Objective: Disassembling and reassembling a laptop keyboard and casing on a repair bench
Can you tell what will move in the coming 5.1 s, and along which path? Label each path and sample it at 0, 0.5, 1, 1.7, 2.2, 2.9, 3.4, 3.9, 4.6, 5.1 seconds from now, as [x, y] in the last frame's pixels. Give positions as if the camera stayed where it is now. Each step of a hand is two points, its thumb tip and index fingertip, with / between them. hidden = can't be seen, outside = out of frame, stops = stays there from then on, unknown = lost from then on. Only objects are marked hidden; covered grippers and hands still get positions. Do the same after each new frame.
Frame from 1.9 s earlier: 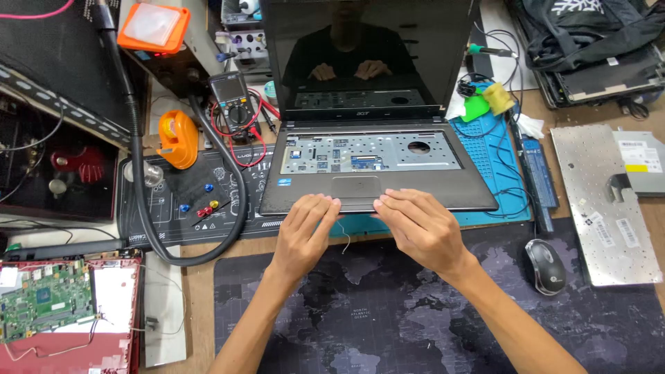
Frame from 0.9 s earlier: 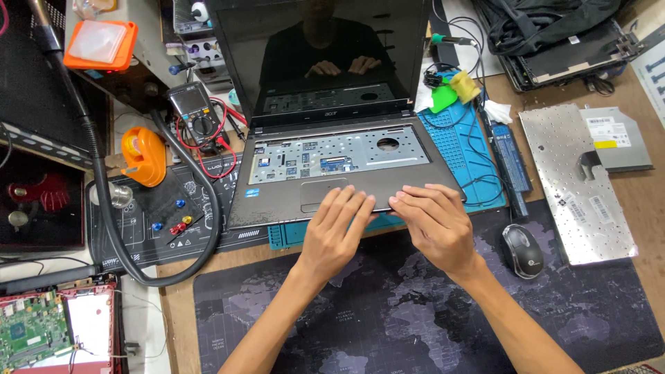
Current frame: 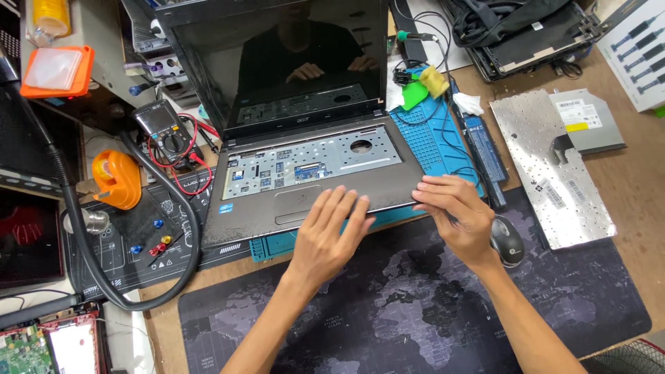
gray Acer laptop: [310, 154] [313, 155] [312, 168] [316, 169] stops
left hand: [374, 217]/[368, 201] [393, 222]/[400, 211] [387, 238]/[392, 230] [370, 216]/[359, 204] [290, 164]/[276, 141] [226, 178]/[224, 176] [239, 181]/[236, 193] [242, 203]/[236, 221] [234, 213]/[227, 229] [153, 96]/[143, 70]
right hand: [414, 201]/[415, 197] [423, 217]/[423, 204] [389, 197]/[391, 170] [350, 147]/[361, 126] [351, 147]/[358, 127] [285, 166]/[286, 147] [282, 168]/[285, 148] [284, 166]/[285, 148] [284, 167]/[285, 147] [288, 170]/[284, 147]

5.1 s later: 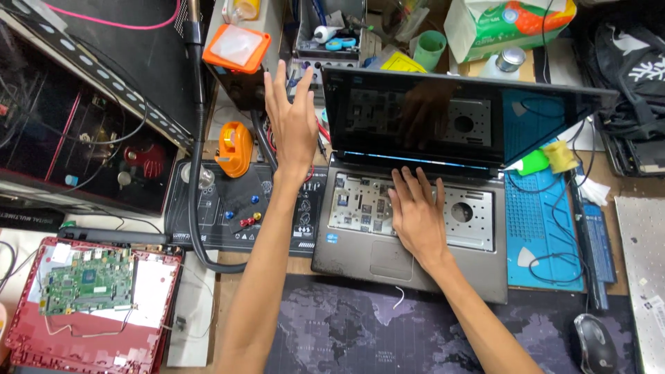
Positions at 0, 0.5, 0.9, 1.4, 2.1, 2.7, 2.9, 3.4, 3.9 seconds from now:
purple toothbrush: hidden [299, 57] [264, 106] [358, 245] [358, 236] [347, 208] [360, 198] [372, 247] [359, 207]
left hand: [307, 94]/[310, 70] [307, 74]/[294, 44] [241, 98]/[227, 65] [335, 197]/[342, 179] [325, 209]/[327, 192] stops
right hand: [392, 195]/[395, 172] [391, 195]/[395, 173] [389, 197]/[396, 175] [388, 196]/[395, 175] [356, 253]/[363, 246] [353, 225]/[343, 207] [366, 212]/[358, 199] [387, 263]/[376, 259] [384, 221]/[359, 209]

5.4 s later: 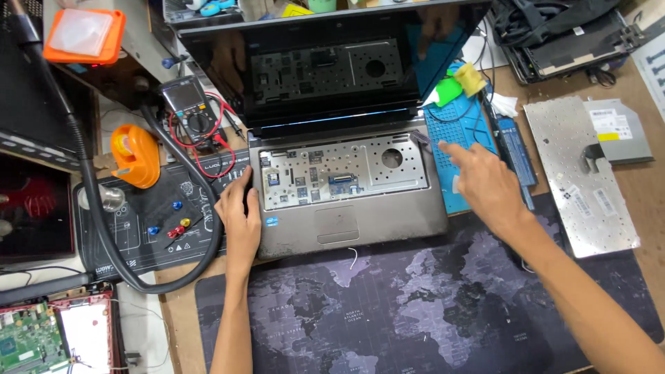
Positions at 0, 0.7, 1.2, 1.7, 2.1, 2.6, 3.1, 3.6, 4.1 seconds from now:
purple toothbrush: [434, 145] [437, 159] [437, 154] [398, 131] [289, 147] [367, 143] [301, 153] [298, 149] [291, 181]
right hand: [464, 164]/[441, 155] [464, 170]/[447, 164] [472, 166]/[451, 161] [423, 131]/[404, 134] [313, 152]/[293, 150] [388, 144]/[376, 145] [316, 157]/[300, 154] [316, 153]/[305, 153] [298, 184]/[284, 188]

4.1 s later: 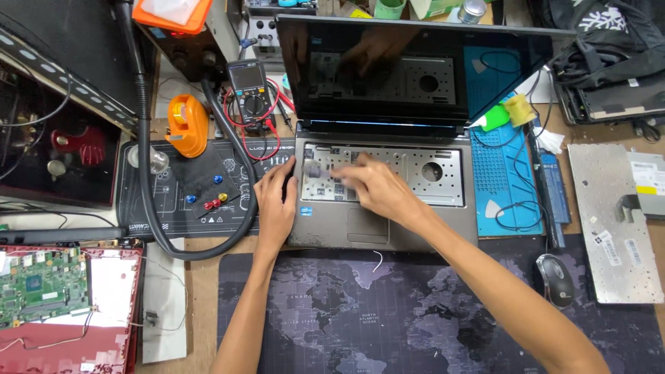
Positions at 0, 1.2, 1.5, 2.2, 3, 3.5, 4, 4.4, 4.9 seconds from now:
purple toothbrush: [337, 175] [336, 197] [389, 207] [461, 161] [287, 181] [155, 282] [132, 305] [139, 285] [198, 229]
red laptop casing with green motherboard: [64, 310] [64, 310] [64, 310] [64, 310] [64, 310] [64, 310] [70, 305] [52, 309] [27, 322]
left hand: [294, 179]/[295, 160] [295, 180]/[296, 159] [293, 181]/[295, 161] [294, 178]/[296, 158] [251, 225]/[255, 208] [49, 299]/[38, 281] outside outside [48, 243]/[50, 227]
right hand: [343, 179]/[328, 180] [354, 204]/[341, 203] [408, 219]/[391, 213] [478, 181]/[463, 171] [288, 191]/[277, 173] [145, 309]/[152, 295] [124, 329]/[122, 295] [132, 296]/[130, 286] [187, 217]/[185, 207]

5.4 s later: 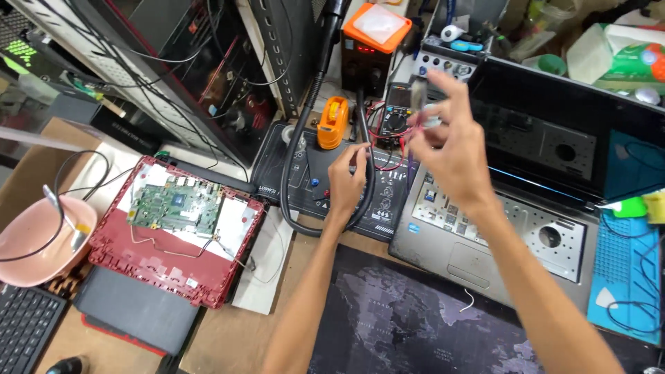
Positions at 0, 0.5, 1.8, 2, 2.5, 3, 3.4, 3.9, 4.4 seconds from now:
purple toothbrush: [414, 135] [432, 83] [410, 78] [428, 28] [430, 29] [427, 47] hidden hidden hidden
left hand: [362, 150]/[371, 145] [368, 143]/[375, 137] [390, 149]/[379, 134] [400, 156]/[391, 139] [400, 156]/[390, 139] [401, 156]/[392, 139] [398, 157]/[393, 139] [422, 188]/[423, 178] [427, 194]/[426, 178]
right hand: [415, 137]/[431, 77] [439, 70]/[461, 26] [427, 57]/[432, 47] [460, 0]/outside [453, 12]/[445, 4] [444, 42]/[430, 42] [505, 36]/[513, 30] [655, 122]/[659, 101] [656, 151]/[647, 140]

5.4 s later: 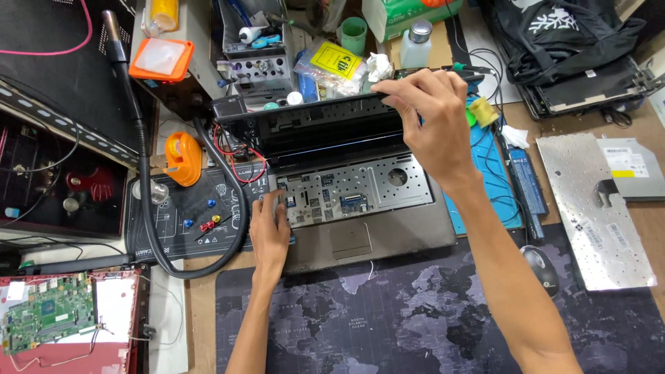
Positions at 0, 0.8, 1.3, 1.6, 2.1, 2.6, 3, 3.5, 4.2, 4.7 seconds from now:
silver-backed laptop keyboard: [594, 211] [594, 211] [600, 208] [605, 211] [497, 200] [390, 234] [345, 257] [328, 259] [315, 222] [309, 232]
left hand: [278, 206]/[282, 192] [461, 217]/[467, 196] [477, 222]/[469, 201] [474, 220]/[469, 201] [457, 209]/[447, 189] [360, 215]/[355, 209] [323, 211]/[328, 216] [325, 202]/[328, 207] [335, 197]/[338, 178] [233, 168]/[246, 156]
right hand: [390, 97]/[375, 87] [489, 205]/[488, 199] [554, 212]/[604, 187] [560, 215]/[618, 185] [480, 245]/[512, 191] [379, 271]/[397, 221] [345, 286]/[356, 238] [339, 276]/[343, 238] [343, 167]/[350, 115] [371, 180]/[392, 185]

